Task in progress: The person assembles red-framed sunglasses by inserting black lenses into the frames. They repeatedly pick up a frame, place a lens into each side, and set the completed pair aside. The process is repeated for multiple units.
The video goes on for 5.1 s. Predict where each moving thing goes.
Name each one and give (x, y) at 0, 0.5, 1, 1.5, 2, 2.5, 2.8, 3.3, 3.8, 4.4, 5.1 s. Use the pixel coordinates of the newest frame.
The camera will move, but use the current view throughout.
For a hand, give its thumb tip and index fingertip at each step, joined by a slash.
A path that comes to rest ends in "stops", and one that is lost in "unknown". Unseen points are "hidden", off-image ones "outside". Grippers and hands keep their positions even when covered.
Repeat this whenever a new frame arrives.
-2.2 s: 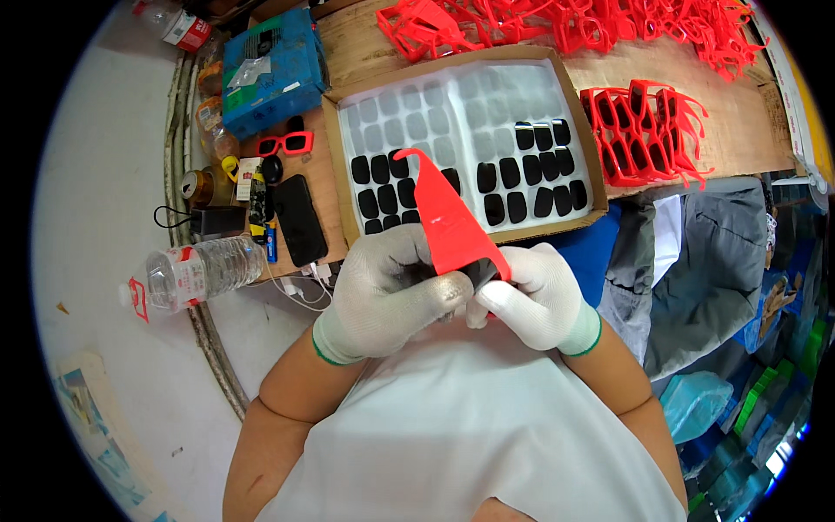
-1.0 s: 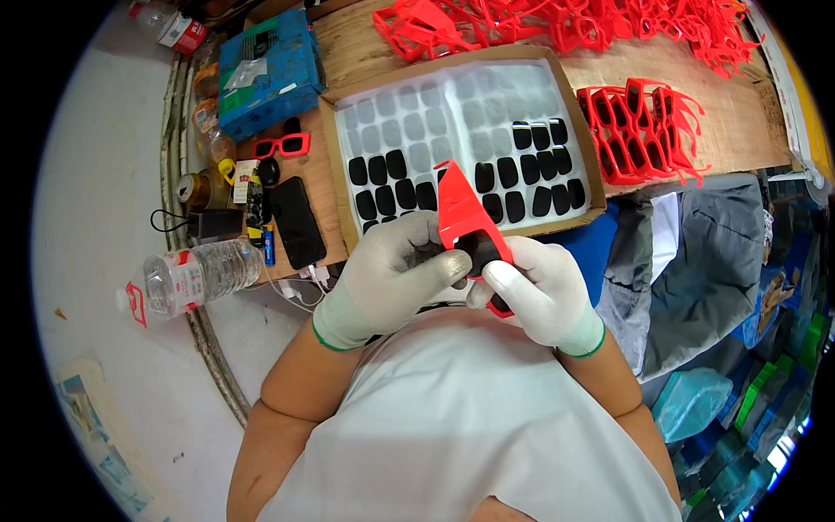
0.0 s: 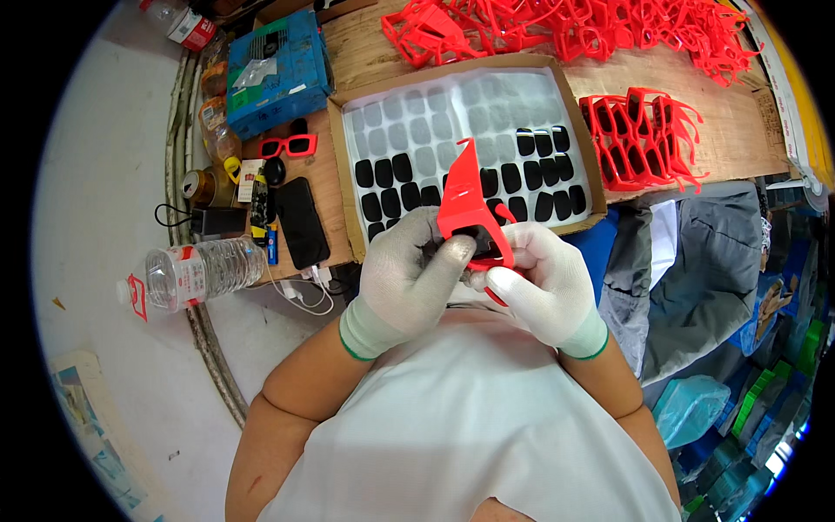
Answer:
red sunglasses: (480, 252) (446, 231) (475, 255) (485, 261) (495, 268) (527, 243) (592, 206) (565, 197) (702, 135) (683, 132) (663, 132)
left hand: (465, 243)/(466, 229) (432, 206)/(439, 181) (473, 228)/(486, 213) (474, 245)/(468, 235) (484, 252)/(474, 242) (477, 228)/(492, 248) (424, 213)/(434, 217) (473, 223)/(472, 226) (472, 202)/(470, 205) (475, 197)/(474, 202) (465, 216)/(464, 216)
right hand: (493, 272)/(484, 241) (482, 287)/(470, 252) (491, 230)/(473, 200) (496, 246)/(492, 225) (505, 250)/(514, 241) (550, 203)/(497, 201) (621, 186)/(603, 162) (581, 187)/(567, 172) (706, 135)/(709, 128) (688, 133)/(687, 120) (670, 133)/(683, 125)

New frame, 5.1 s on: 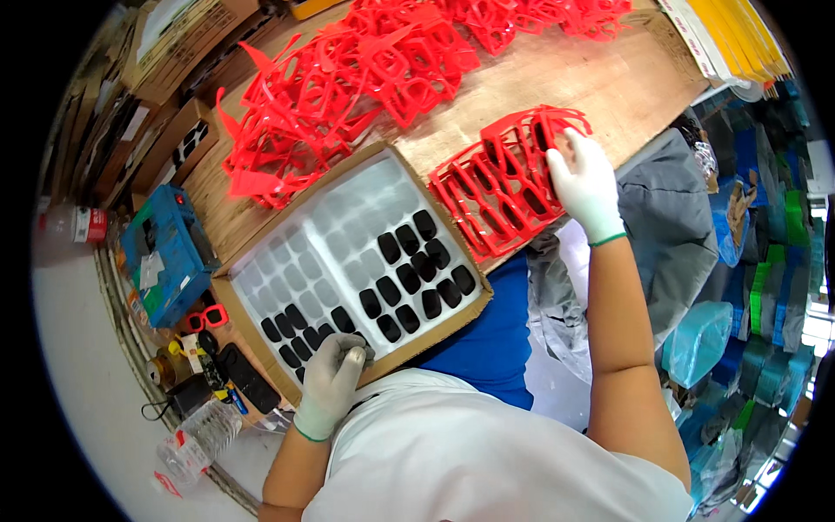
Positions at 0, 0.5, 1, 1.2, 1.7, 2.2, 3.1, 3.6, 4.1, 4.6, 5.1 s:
red sunglasses frame: hidden (246, 166) (201, 188) (213, 254) (357, 382) (361, 419) (362, 417) (344, 426) (355, 414) (370, 416) (354, 419)
black lens: (389, 248) (389, 248) (397, 248) (406, 274) (365, 400) (365, 428) (364, 419) (345, 427) (357, 416) (373, 420) (354, 420)
left hand: (358, 351)/(362, 343) (249, 179)/(237, 185) (198, 186)/(205, 186) (216, 278)/(220, 263) (359, 398)/(365, 380) (362, 431)/(371, 413) (359, 429)/(359, 416) (340, 440)/(352, 421) (351, 428)/(357, 414) (363, 426)/(374, 410) (348, 430)/(359, 413)
right hand: (555, 153)/(569, 133) (474, 230)/(469, 204) (405, 258)/(405, 238) (412, 284)/(410, 277) (385, 390)/(376, 382) (378, 418)/(366, 411) (374, 416)/(378, 416) (359, 420)/(351, 417) (368, 411)/(373, 408) (391, 421)/(362, 412) (367, 411)/(352, 404)

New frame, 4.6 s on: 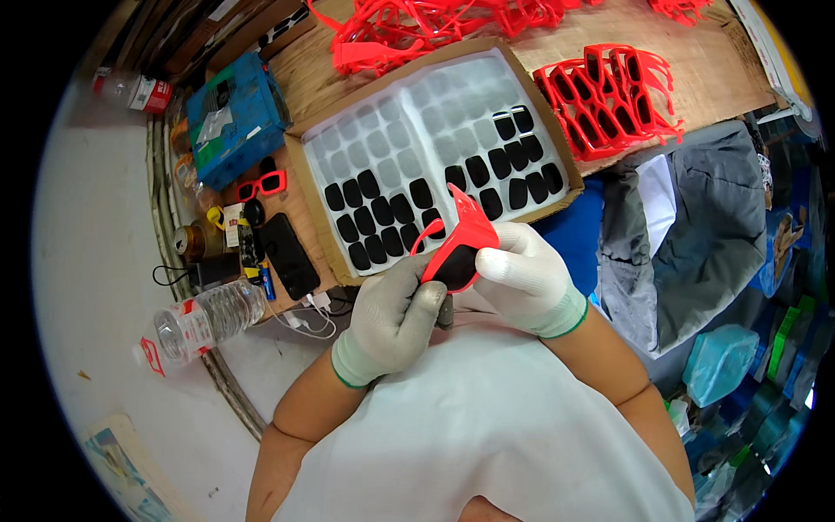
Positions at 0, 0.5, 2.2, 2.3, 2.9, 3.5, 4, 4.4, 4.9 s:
red sunglasses frame: (450, 268) (425, 274) (473, 220) (473, 219) (383, 238) (434, 268) (438, 264) (447, 192) (470, 188)
black lens: (457, 266) (433, 268) (481, 211) (482, 210) hidden hidden hidden (456, 202) (479, 228)
left hand: (435, 284)/(448, 273) (413, 290)/(429, 275) (471, 245)/(452, 198) (474, 243)/(458, 191) (361, 184)/(385, 190) (435, 233)/(432, 220) (440, 250)/(444, 225) (442, 236)/(451, 205) (363, 189)/(341, 177)
right hand: (484, 261)/(443, 257) (451, 254)/(428, 255) (488, 215)/(474, 226) (490, 214)/(476, 223) (494, 245)/(474, 221) (463, 250)/(454, 244) (467, 250)/(466, 240) (489, 230)/(457, 180) (492, 243)/(454, 185)

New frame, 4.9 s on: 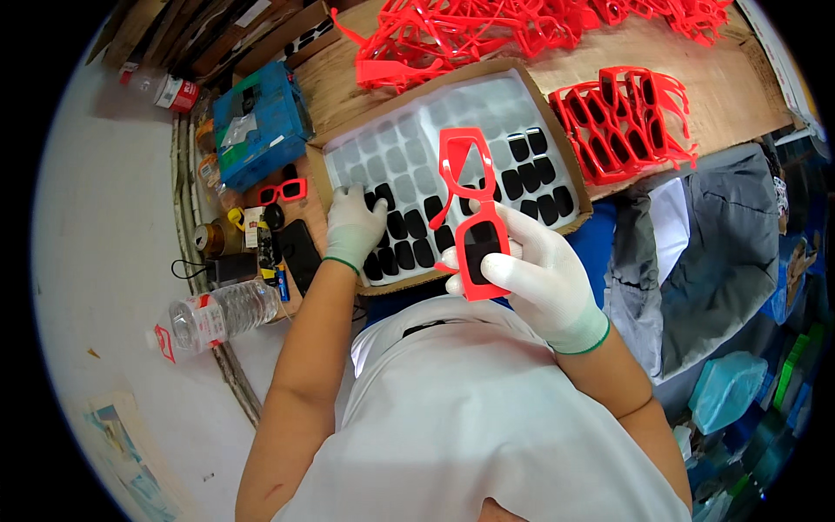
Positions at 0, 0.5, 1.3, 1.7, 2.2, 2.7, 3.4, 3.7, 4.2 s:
red sunglasses frame: (475, 211) (489, 202) (519, 236) (477, 264) (467, 259) (470, 263) (457, 252) (455, 263) (456, 272)
black lens: (481, 251) (491, 241) (518, 283) (489, 306) (483, 295) (485, 301) hidden hidden hidden
black lens: (369, 201) (372, 205) (380, 207) (462, 254) (458, 250) (459, 250) (452, 243) (449, 266) (453, 272)
left hand: (380, 201)/(360, 188) (385, 205)/(364, 189) (403, 206)/(392, 201) (443, 249)/(449, 233) (442, 249)/(452, 239) (444, 249)/(451, 239) (441, 236)/(440, 239) (435, 262)/(445, 254) (434, 271)/(444, 266)
right hand: (491, 266)/(462, 207) (500, 255)/(474, 212) (516, 276)/(505, 220) (481, 278)/(469, 268) (479, 266)/(462, 263) (480, 264)/(459, 264) (469, 260)/(461, 247) (472, 285)/(448, 254) (469, 292)/(449, 286)

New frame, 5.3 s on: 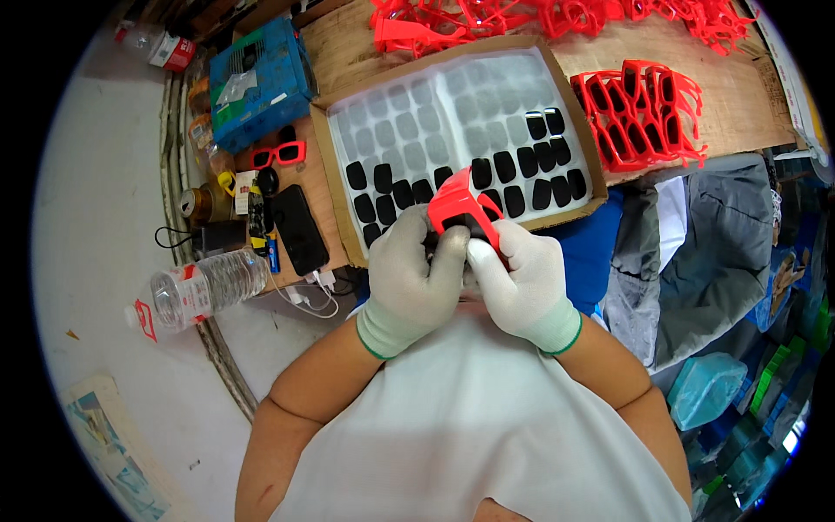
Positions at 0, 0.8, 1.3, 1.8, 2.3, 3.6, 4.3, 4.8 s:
red sunglasses frame: (467, 228) (610, 159) (681, 99) (684, 104) (706, 120) (688, 111) stops
red sunglasses frame: hidden (420, 14) (374, 55) (304, 23) (346, 124) (466, 208) (505, 251) (486, 243)
black lens: (465, 227) (634, 112) (678, 84) (680, 87) (702, 101) (683, 94) stops
black lens: (536, 125) (536, 125) (536, 125) (536, 125) (536, 125) (526, 218) (510, 248) (490, 243)
left hand: (460, 231)/(446, 227) (481, 191)/(459, 160) (369, 30)/(373, 36) (313, 20)/(315, 15) (337, 153)/(349, 138) (455, 225)/(463, 220) (486, 266)/(495, 257) (471, 258)/(472, 250)
right hand: (473, 244)/(479, 257) (616, 179)/(617, 176) (681, 99)/(675, 98) (685, 103)/(683, 102) (703, 121)/(705, 117) (527, 228)/(528, 204) (527, 242)/(504, 240) (511, 246)/(489, 243)

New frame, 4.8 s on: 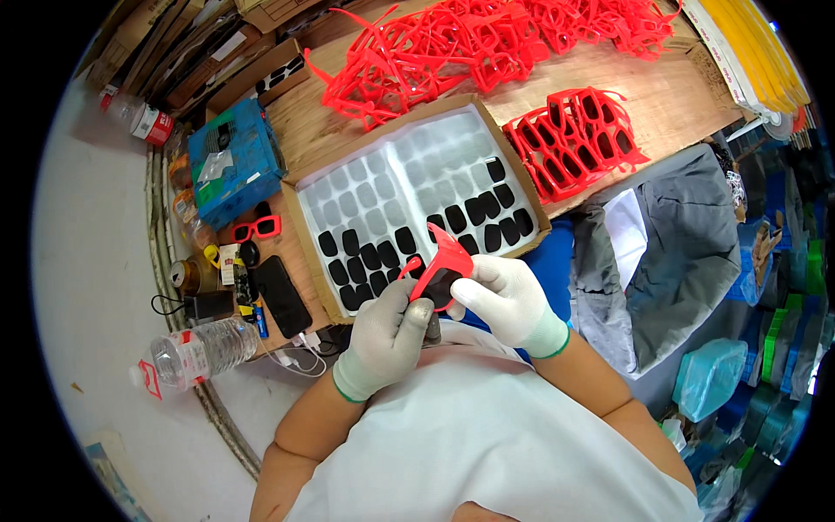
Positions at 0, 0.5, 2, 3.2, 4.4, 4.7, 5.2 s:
red sunglasses frame: (434, 287) (439, 288) (429, 290) (433, 305) (453, 296) (428, 252) (453, 255)
black lens: (441, 287) (448, 289) (437, 290) (441, 312) (463, 309) (461, 281) (458, 294)
black lens: (350, 241) (350, 241) (350, 241) (350, 241) (350, 241) (349, 240) (374, 262)
left hand: (427, 302)/(430, 296) (436, 307)/(437, 302) (424, 306)/(427, 295) (432, 323)/(424, 318) (441, 324)/(442, 305) (357, 246)/(336, 236) (387, 267)/(380, 260)
right hand: (457, 287)/(440, 288) (463, 284)/(448, 286) (451, 286)/(439, 286) (447, 312)/(449, 305) (469, 314)/(463, 298) (481, 281)/(461, 274) (460, 305)/(458, 230)

